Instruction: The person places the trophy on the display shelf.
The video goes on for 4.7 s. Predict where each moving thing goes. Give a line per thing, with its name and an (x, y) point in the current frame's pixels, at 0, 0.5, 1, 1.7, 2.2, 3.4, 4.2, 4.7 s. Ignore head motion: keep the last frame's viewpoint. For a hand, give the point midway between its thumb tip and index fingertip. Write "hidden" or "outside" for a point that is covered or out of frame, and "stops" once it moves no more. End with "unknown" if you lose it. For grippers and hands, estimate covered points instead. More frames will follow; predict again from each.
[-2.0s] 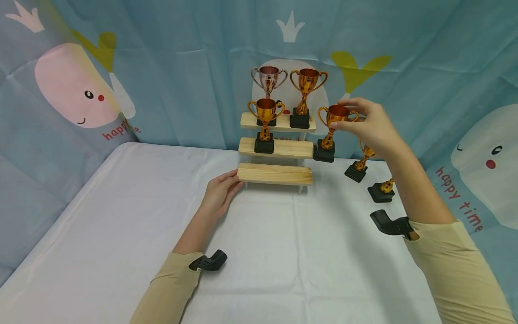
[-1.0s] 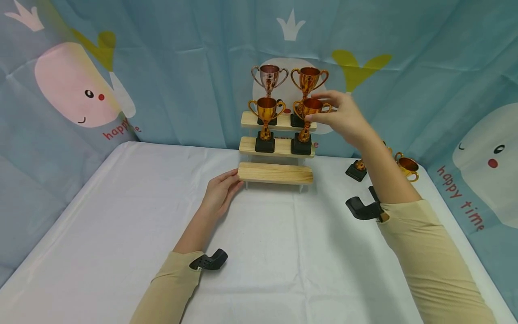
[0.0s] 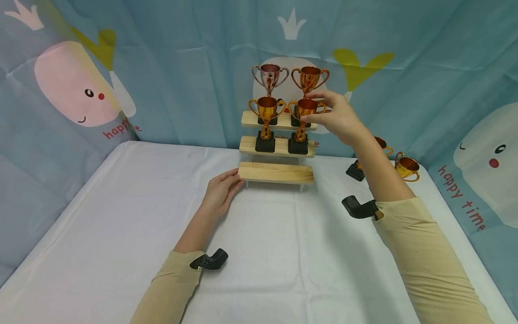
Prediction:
small gold trophy with black base: (395, 180) (395, 180) (395, 180) (395, 180) (395, 180) (395, 180) (392, 180) (378, 179)
right hand: (299, 104) (314, 105) (348, 114) (388, 131) (404, 146) (406, 163) (402, 162) (383, 161)

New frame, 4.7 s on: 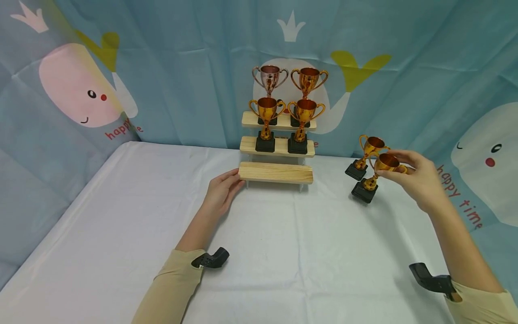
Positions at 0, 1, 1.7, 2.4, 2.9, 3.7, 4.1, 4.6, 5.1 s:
small gold trophy with black base: (376, 177) (346, 166) (324, 157) (303, 154) (289, 153) (270, 152) (265, 152) stops
right hand: (381, 160) (348, 149) (324, 140) (301, 137) (285, 134) (262, 136) (258, 137) (256, 137) (267, 137)

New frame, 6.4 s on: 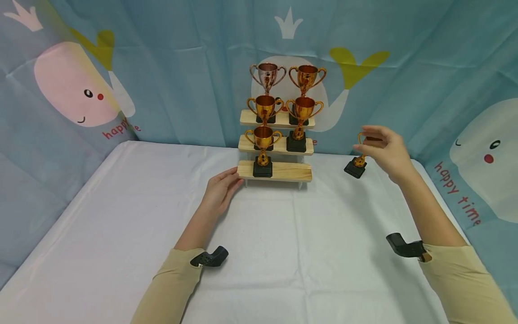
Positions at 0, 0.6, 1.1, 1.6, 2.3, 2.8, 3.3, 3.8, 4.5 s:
small gold trophy with black base: (364, 156) (366, 156) (366, 156) (367, 157) (357, 157) (348, 158) (339, 158) (326, 157) (305, 155)
right hand: (354, 136) (372, 132) (371, 140) (372, 140) (361, 140) (351, 140) (341, 140) (327, 140) (304, 137)

